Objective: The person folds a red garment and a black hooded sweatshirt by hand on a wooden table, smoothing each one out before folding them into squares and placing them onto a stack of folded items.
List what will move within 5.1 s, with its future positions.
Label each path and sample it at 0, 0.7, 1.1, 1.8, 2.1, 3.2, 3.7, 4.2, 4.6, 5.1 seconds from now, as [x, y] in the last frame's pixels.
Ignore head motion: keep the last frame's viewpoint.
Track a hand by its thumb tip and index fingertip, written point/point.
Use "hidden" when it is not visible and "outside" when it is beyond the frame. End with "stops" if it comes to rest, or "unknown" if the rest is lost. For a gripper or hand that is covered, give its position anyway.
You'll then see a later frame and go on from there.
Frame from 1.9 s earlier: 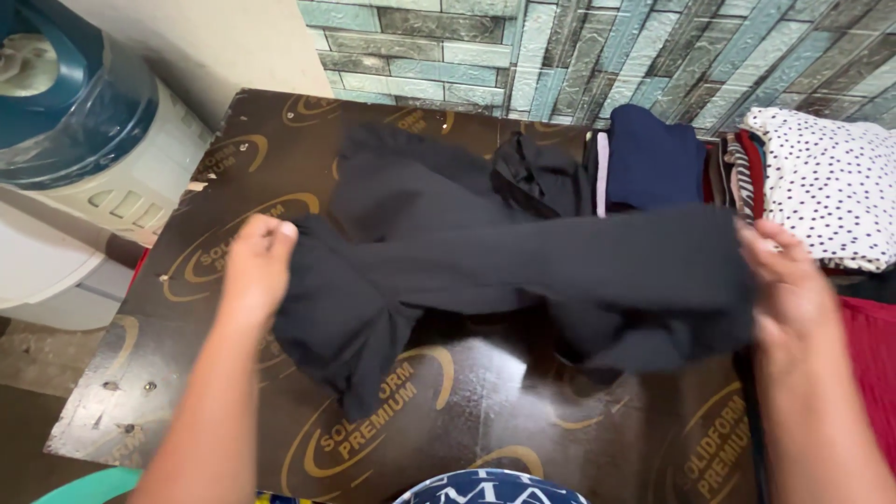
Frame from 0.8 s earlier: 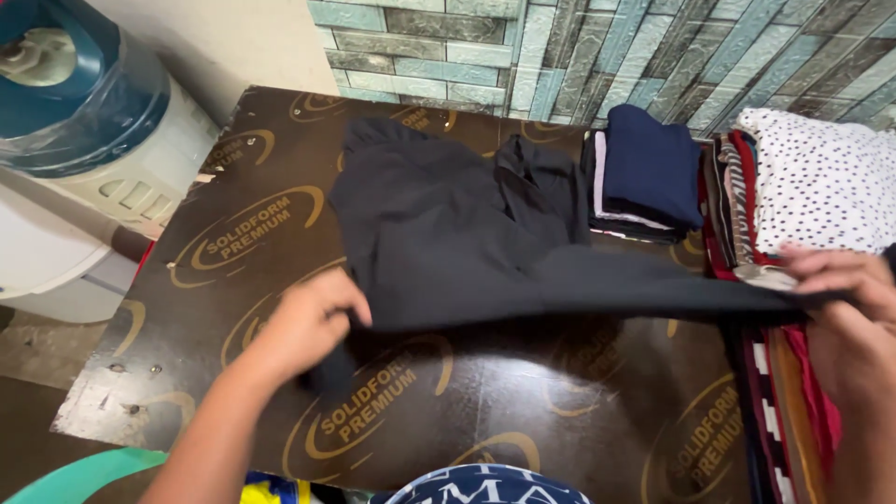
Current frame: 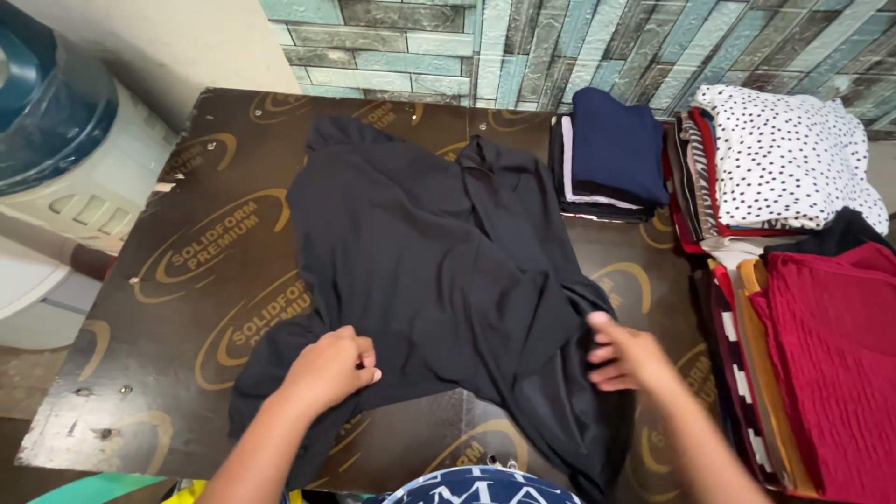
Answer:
black short-sleeved garment: [434, 287] [435, 308] [438, 315] [429, 358] [428, 335] [454, 277] [436, 283] [431, 288] [447, 265] [445, 302]
left hand: [377, 380]/[366, 371] [328, 348]/[311, 345] [275, 378]/[259, 366] [339, 360]/[334, 362] [384, 301]/[380, 266] [307, 143]/[300, 134] [364, 234]/[354, 248] [387, 250]/[342, 204] [332, 183]/[323, 169] [464, 220]/[464, 204]
right hand: [598, 320]/[597, 342] [537, 330]/[557, 313] [629, 310]/[634, 304] [542, 323]/[559, 326] [547, 242]/[562, 241] [669, 190]/[681, 194] [414, 202]/[408, 188] [385, 183]/[393, 189] [454, 217]/[455, 211] [589, 278]/[614, 271]

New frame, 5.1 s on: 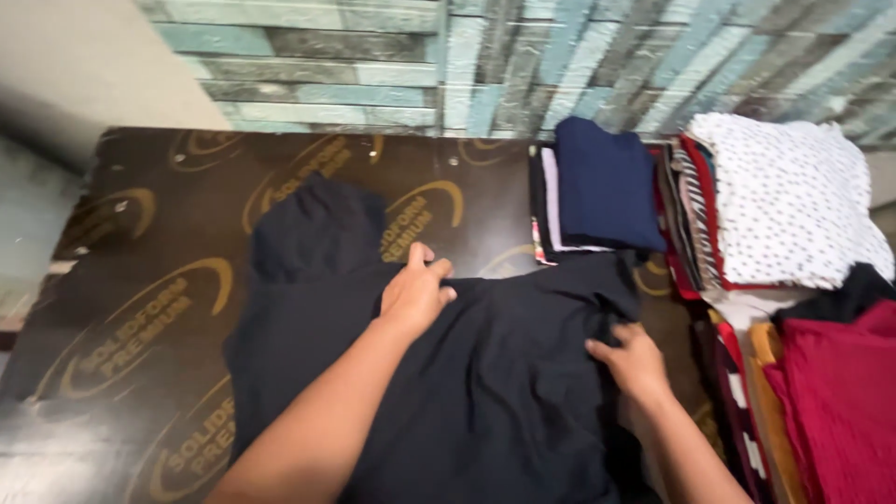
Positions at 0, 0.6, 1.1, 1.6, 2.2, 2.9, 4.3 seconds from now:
black short-sleeved garment: [434, 385] [419, 395] [437, 390] [438, 399] [459, 422] [450, 404] [400, 397]
left hand: [450, 296]/[448, 276] [479, 321]/[463, 304] [460, 287]/[469, 292] [556, 245]/[570, 237] [455, 419]/[450, 373] [358, 359]/[340, 326] [298, 500]/[273, 458]
right hand: [592, 338]/[619, 325] [482, 378]/[478, 359] [646, 337]/[658, 330] [660, 402]/[659, 421] outside [508, 389]/[510, 348] [523, 421]/[525, 376]

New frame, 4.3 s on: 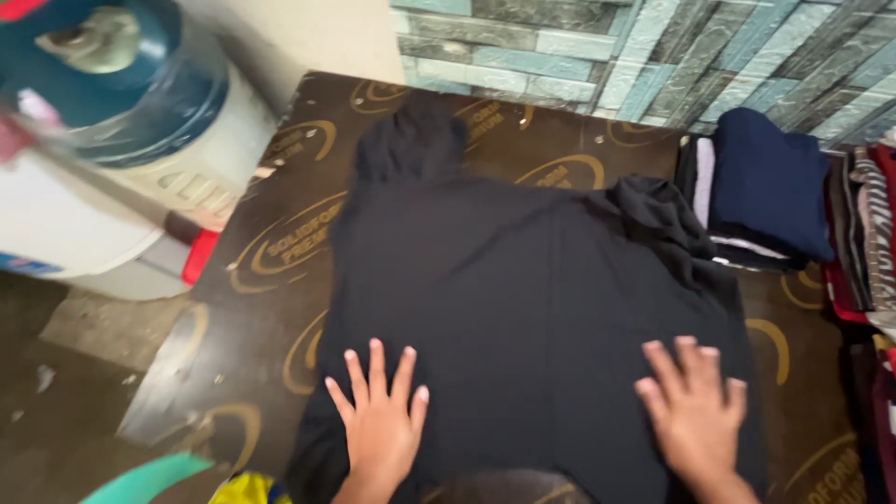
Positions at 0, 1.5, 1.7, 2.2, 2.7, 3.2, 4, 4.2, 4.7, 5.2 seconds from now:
black short-sleeved garment: [525, 329] [522, 300] [531, 296] [517, 292] [517, 303] [512, 309] [522, 338] [557, 353] [546, 336] [534, 327]
left hand: [420, 390]/[407, 349] [263, 268]/[298, 285] [320, 310]/[324, 332] [279, 312]/[284, 309] [324, 372]/[294, 369] [300, 385]/[286, 374] [434, 397]/[427, 355] [458, 406]/[455, 365] [346, 417]/[336, 381] [329, 376]/[322, 364]
right hand: [640, 384]/[651, 342] [731, 317]/[722, 318] [735, 353]/[736, 352] [737, 363]/[746, 353] [735, 382]/[746, 382] [728, 412]/[732, 405] [607, 406]/[611, 361] [635, 427]/[646, 381] [462, 457]/[441, 426] [446, 443]/[427, 416]

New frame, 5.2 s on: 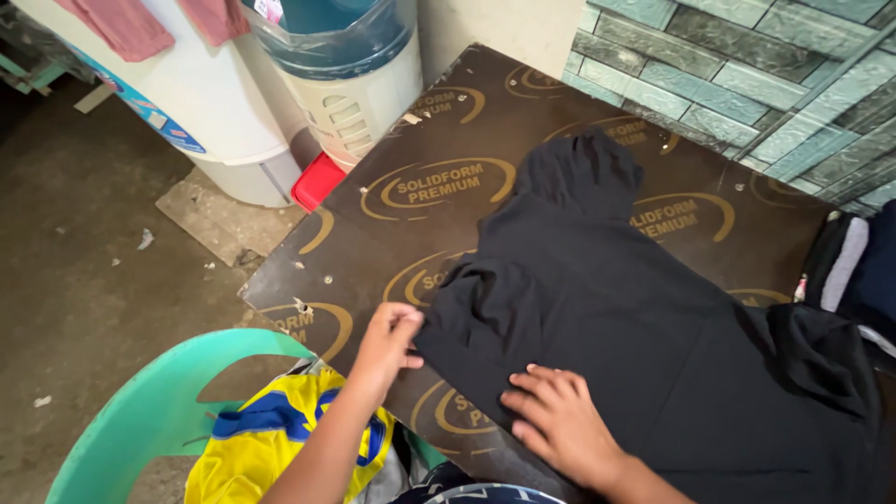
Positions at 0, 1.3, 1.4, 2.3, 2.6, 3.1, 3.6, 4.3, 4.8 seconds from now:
black short-sleeved garment: [637, 350] [644, 323] [646, 324] [641, 328] [646, 329] [626, 364] [628, 378] [646, 385] [639, 414]
left hand: [420, 328]/[413, 316] [472, 298]/[492, 280] [482, 282]/[498, 265] [489, 330]/[479, 284] [526, 370]/[540, 327] [527, 346]/[535, 302] [584, 465]/[581, 430] [514, 367]/[505, 318] [515, 360]/[503, 309]
right hand: [518, 426]/[506, 395] [528, 322]/[542, 306] [536, 320]/[562, 313] [513, 296]/[508, 260] [552, 306]/[565, 282] [760, 459]/[770, 427] outside outside/[773, 476] outside/[740, 480]

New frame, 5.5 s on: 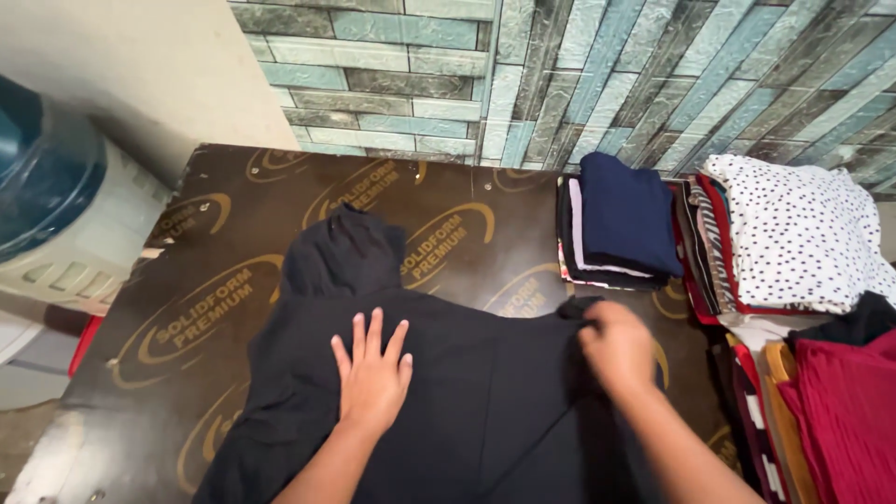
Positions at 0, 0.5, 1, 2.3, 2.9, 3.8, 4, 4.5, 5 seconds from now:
black short-sleeved garment: [455, 406] [452, 399] [454, 399] [455, 379] [452, 416] [462, 467] [485, 460] [463, 439] [464, 439]
left hand: [408, 355]/[402, 318] [402, 355]/[396, 317] [400, 353]/[398, 317] [322, 243]/[295, 214] [236, 440]/[247, 416] [249, 410]/[243, 386] [277, 471]/[274, 466] [279, 340]/[266, 346] [256, 337]/[264, 322]
right hand: [591, 327]/[593, 309] [630, 323]/[645, 322] [666, 283]/[657, 286] [591, 317]/[604, 306] [648, 398]/[652, 388] [666, 446]/[697, 423] [681, 441]/[700, 438] [643, 395]/[675, 393] [669, 390]/[686, 389]

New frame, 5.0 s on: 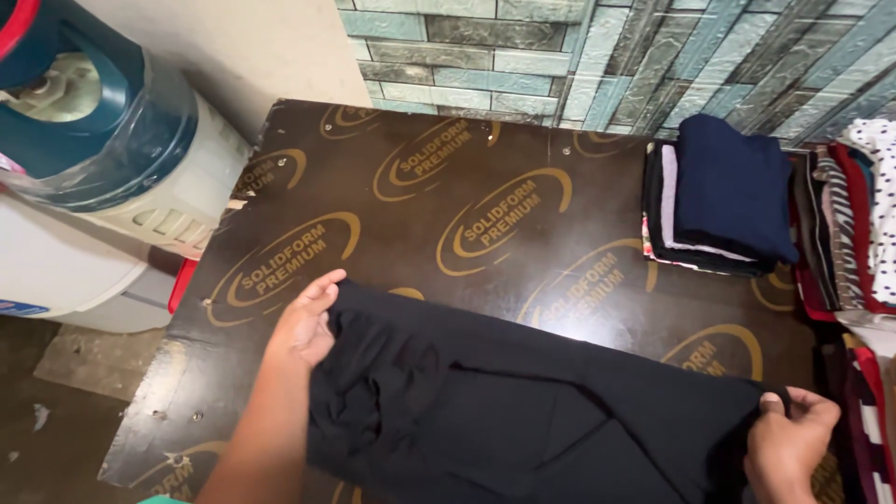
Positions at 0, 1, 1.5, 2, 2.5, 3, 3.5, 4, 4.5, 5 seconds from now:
black short-sleeved garment: [532, 413] [525, 409] [518, 410] [511, 418] [504, 422] [549, 399] [589, 399] [592, 400] [576, 386] [586, 400]
left hand: [335, 287]/[343, 273] [413, 287]/[415, 270] [420, 296]/[411, 269] [473, 355]/[480, 345] [477, 371]/[475, 360] [465, 346]/[447, 308] [448, 345]/[439, 306] [405, 372]/[399, 361] [383, 402]/[386, 379] [458, 367]/[444, 328]
right hand: [769, 396]/[792, 397] [759, 399]/[760, 366] [749, 431]/[776, 413] outside/[742, 489] outside [661, 396]/[682, 357] [655, 388]/[671, 351] [478, 394]/[484, 374] [463, 374]/[442, 351] [473, 416]/[470, 381]

